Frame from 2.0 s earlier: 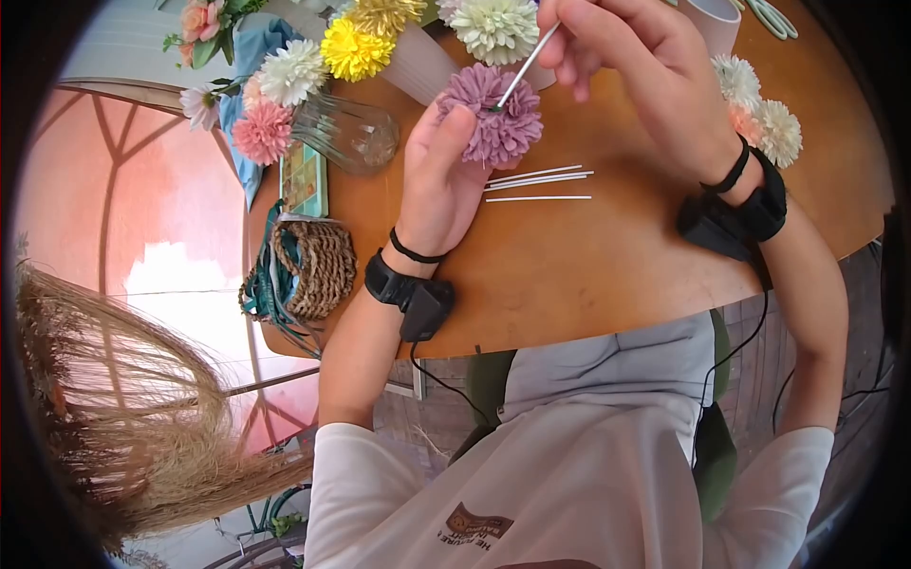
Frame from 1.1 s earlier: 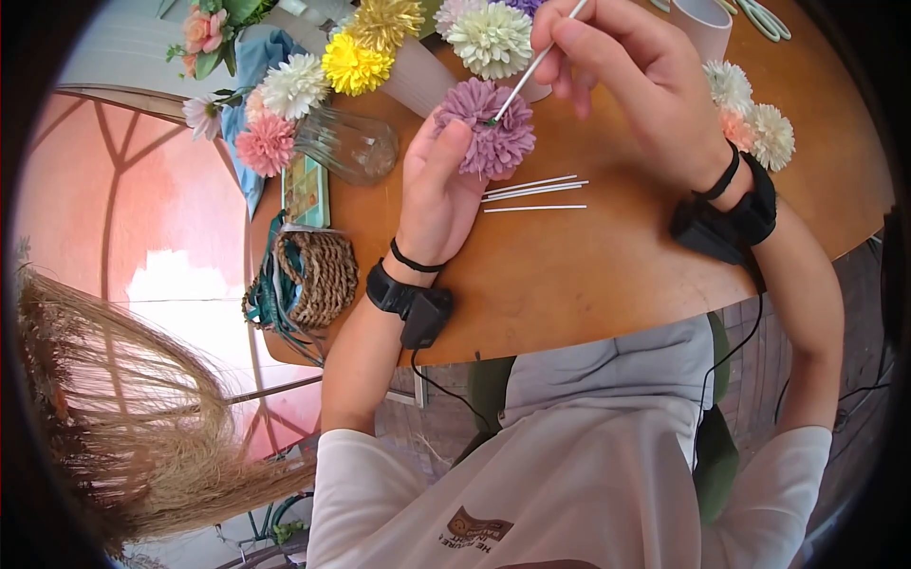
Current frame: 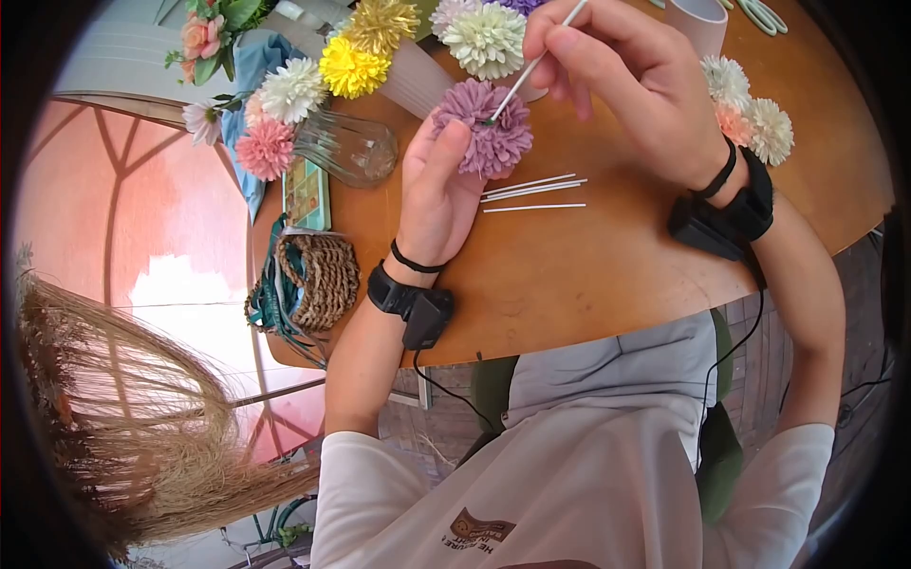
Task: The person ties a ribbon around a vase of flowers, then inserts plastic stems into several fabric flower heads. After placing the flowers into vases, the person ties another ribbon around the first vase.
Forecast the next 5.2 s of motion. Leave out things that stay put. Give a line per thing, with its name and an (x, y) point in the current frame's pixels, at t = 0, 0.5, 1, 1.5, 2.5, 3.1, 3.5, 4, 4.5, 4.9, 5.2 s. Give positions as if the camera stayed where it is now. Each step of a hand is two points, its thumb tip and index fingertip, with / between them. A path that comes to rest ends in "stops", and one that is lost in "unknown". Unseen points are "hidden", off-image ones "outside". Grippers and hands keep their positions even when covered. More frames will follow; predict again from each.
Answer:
mauve fabric flower head: (485, 127) (483, 126) (473, 123) (402, 119) (478, 87) outside hidden outside outside outside outside
white plastic stem: (537, 61) (529, 80) (523, 89) (482, 88) (493, 166) (543, 36) outside hidden hidden hidden hidden
left hand: (448, 120)/(484, 93) (449, 120)/(481, 91) (441, 117)/(474, 88) (472, 138)/(502, 102) (486, 159)/(498, 176) (475, 140)/(504, 156) (487, 146)/(513, 151) (482, 146)/(507, 145) (481, 146)/(505, 152) (482, 147)/(506, 154) (453, 130)/(486, 136)
right hand: (560, 40)/(541, 59) (544, 72)/(518, 79) (542, 86)/(515, 94) (530, 68)/(481, 94) (514, 127)/(495, 41) outside unknown

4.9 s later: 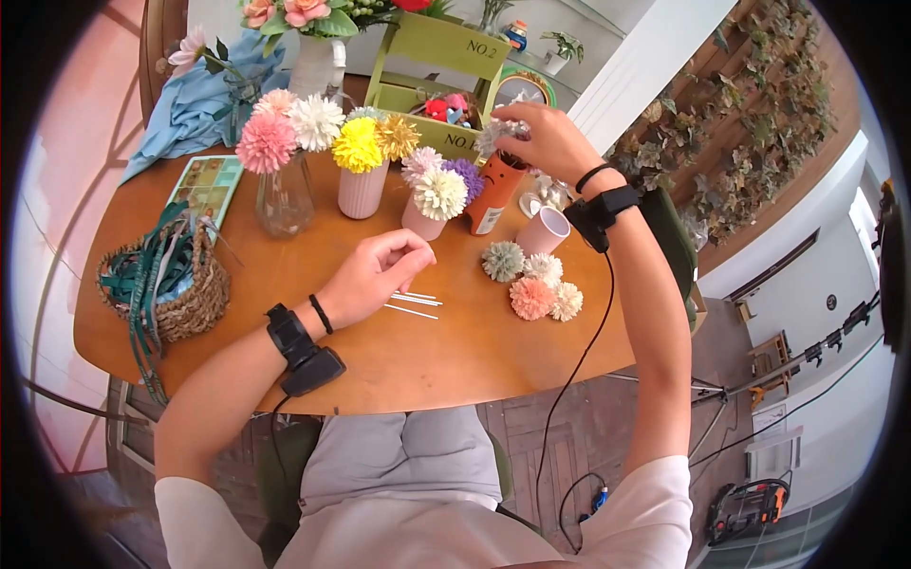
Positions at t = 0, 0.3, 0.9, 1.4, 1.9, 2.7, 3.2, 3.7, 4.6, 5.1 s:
sage green fabric flower head: (503, 262) (503, 262) (503, 262) (503, 262) (503, 262) (503, 262) (427, 279) (413, 272) (403, 238) (405, 241)
white plastic stem: hidden hidden hidden (402, 287) (545, 211) (503, 233) (476, 246) (474, 253) (490, 231) (481, 238)
left hand: (425, 255)/(429, 265) (413, 236)/(420, 249) (392, 211)/(404, 227) (394, 214)/(405, 230) (400, 221)/(411, 239) (424, 272)/(429, 242) (422, 290)/(433, 262) (414, 268)/(415, 261) (403, 234)/(422, 237) (407, 233)/(425, 237)
right hand: (503, 141)/(500, 115) (526, 125)/(525, 109) (424, 290)/(426, 286) (425, 284)/(435, 284) (549, 231)/(548, 225) (489, 245)/(487, 245) (483, 237)/(479, 240) (476, 250)/(476, 263) (495, 225)/(472, 241) (486, 236)/(462, 247)

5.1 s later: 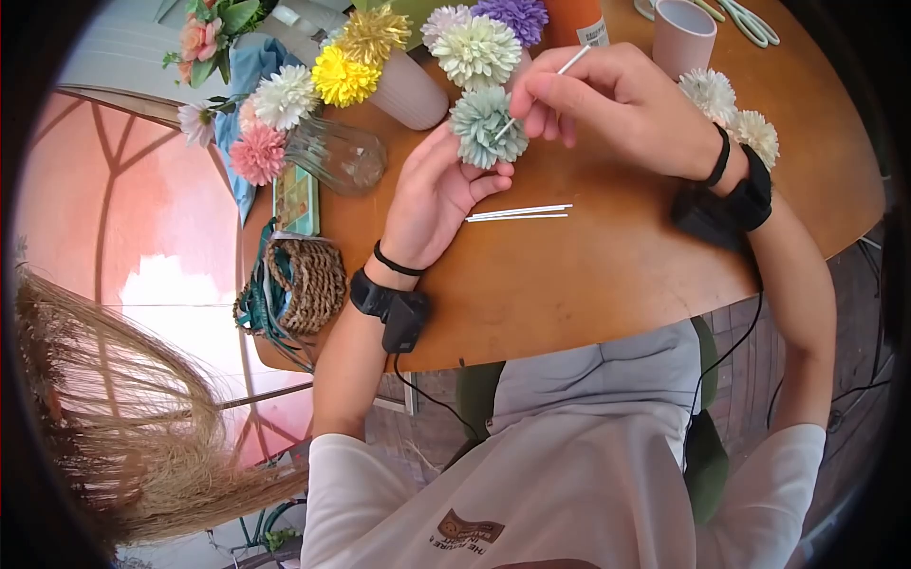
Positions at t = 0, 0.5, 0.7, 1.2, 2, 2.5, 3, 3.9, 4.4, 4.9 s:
sage green fabric flower head: (488, 127) (485, 119) (484, 119) (490, 124) (461, 108) (415, 122) (397, 119) (510, 62) outside outside
white plastic stem: (542, 91) (545, 77) (546, 73) (551, 70) (550, 140) (496, 151) (479, 165) (500, 133) (503, 56) outside
left hand: (452, 131)/(490, 118) (457, 137)/(486, 118) (463, 137)/(484, 115) (481, 148)/(490, 119) (452, 138)/(468, 114) (493, 181)/(524, 164) (481, 172)/(514, 169) (493, 161)/(503, 161) (451, 133)/(486, 139) (443, 131)/(480, 146)
right hand: (541, 86)/(524, 117) (539, 68)/(528, 106) (543, 60)/(528, 100) (538, 74)/(526, 106) (557, 120)/(514, 145) (534, 188)/(486, 158) (539, 241)/(453, 148) (534, 81)/(510, 12) outside unknown

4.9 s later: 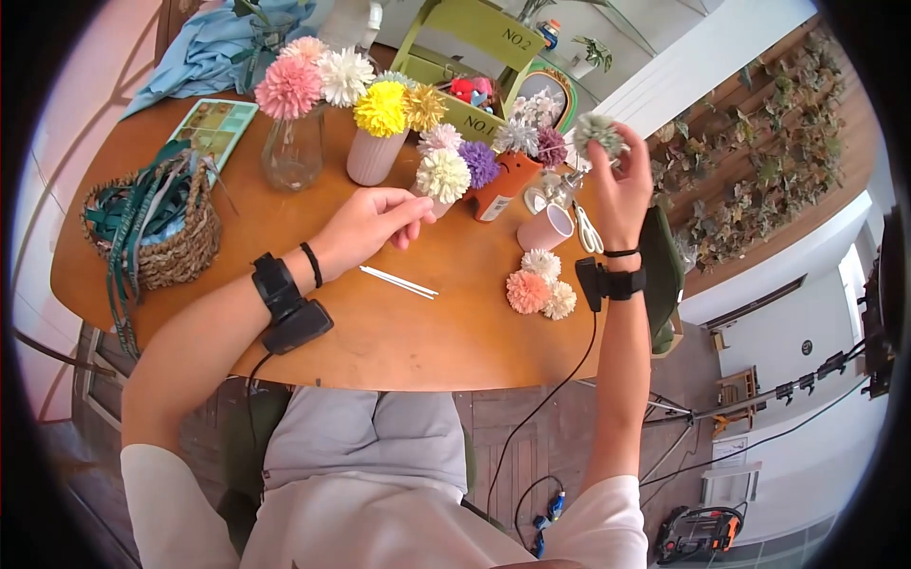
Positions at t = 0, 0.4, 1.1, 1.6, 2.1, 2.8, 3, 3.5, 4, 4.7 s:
sage green fabric flower head: (598, 139) (541, 161) stops
white plastic stem: hidden hidden hidden (414, 261) (425, 265) (432, 254) (439, 234) (467, 211) (568, 224) hidden
white plastic stem: hidden hidden hidden (413, 263) (424, 266) (436, 266) stops
white plastic stem: hidden hidden hidden (412, 264) (424, 267) (434, 269) stops
left hand: (424, 203)/(428, 226) (422, 200)/(426, 225) (414, 187)/(418, 212) (418, 192)/(419, 219) (419, 194)/(419, 221) (418, 196)/(425, 213) (421, 209)/(427, 215) stops
right hand: (591, 147)/(608, 127) (547, 162)/(559, 141) (429, 284)/(434, 280) (441, 280)/(441, 282) (458, 277)/(454, 271) (463, 265)/(463, 260) (472, 249)/(472, 243) (479, 219)/(468, 212) (571, 238)/(571, 240) (528, 220)/(523, 221)

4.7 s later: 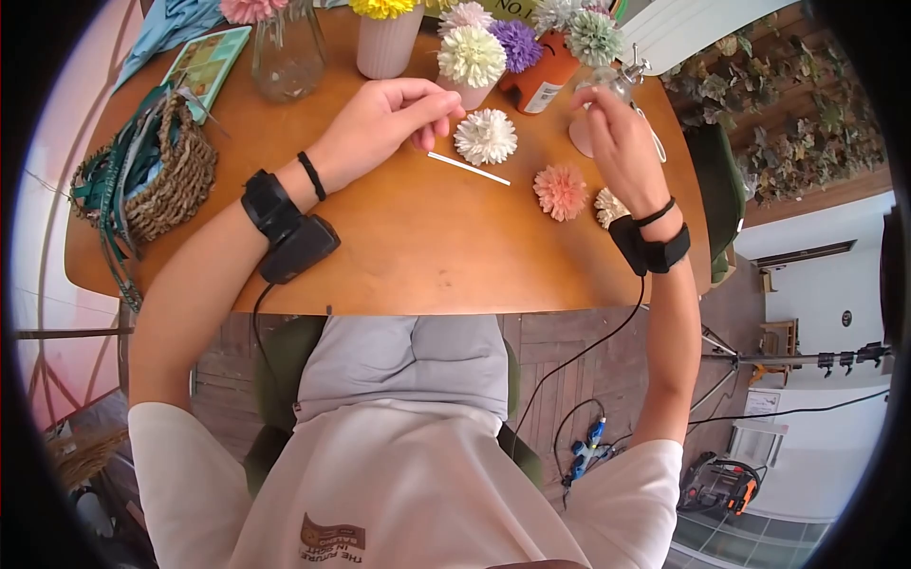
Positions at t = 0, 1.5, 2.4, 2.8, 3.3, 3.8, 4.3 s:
white fabric flower head: (485, 137) (466, 75) (469, 82) (464, 80) (468, 79) (488, 87) (489, 72)
white plastic stem: hidden (505, 99) (504, 102) (510, 100) (508, 101) (501, 101) (472, 140)
left hand: (448, 100)/(460, 119) (434, 79)/(453, 76) (428, 77)/(452, 81) (421, 76)/(450, 77) (435, 83)/(453, 75) (458, 110)/(453, 80) (457, 153)/(463, 153)
right hand: (582, 107)/(575, 110) (522, 113)/(517, 111) (522, 118)/(517, 114) (523, 117)/(520, 110) (523, 120)/(520, 114) (532, 118)/(522, 115) (509, 119)/(488, 120)

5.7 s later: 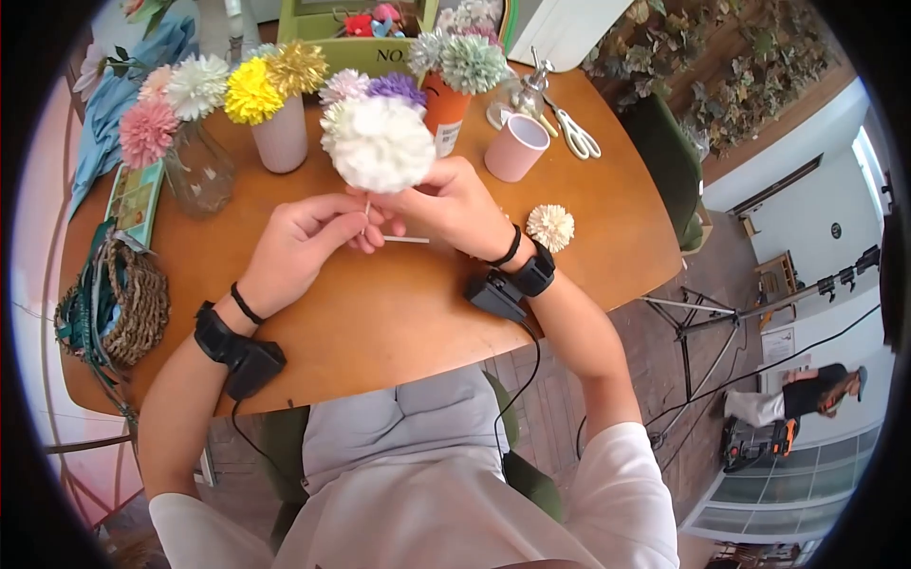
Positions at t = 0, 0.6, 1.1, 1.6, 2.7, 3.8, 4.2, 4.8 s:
white fabric flower head: (382, 144) (581, 68) (561, 96) (530, 104) (523, 109) stops
white plastic stem: (367, 211) (535, 113) (534, 122) hidden hidden hidden hidden hidden
cream fabric flower head: (549, 226) (549, 226) (549, 226) (549, 226) (465, 195) (361, 226) (361, 226) (350, 214)
white plastic stem: (403, 239) (403, 239) (403, 239) (403, 239) (403, 239) (403, 239) (403, 219) (393, 199)
left hand: (359, 217)/(377, 223) (350, 206)/(365, 217) (350, 206)/(361, 223) (356, 216)/(366, 227) (355, 219)/(373, 202) (346, 205)/(355, 181) (342, 205)/(355, 186) (353, 225)/(363, 184)
right hand: (380, 196)/(363, 196) (549, 108)/(536, 103) (547, 119)/(547, 129) (530, 131)/(540, 144) (496, 185)/(504, 178) (425, 226)/(439, 222) (432, 222)/(449, 219) (420, 212)/(423, 204)

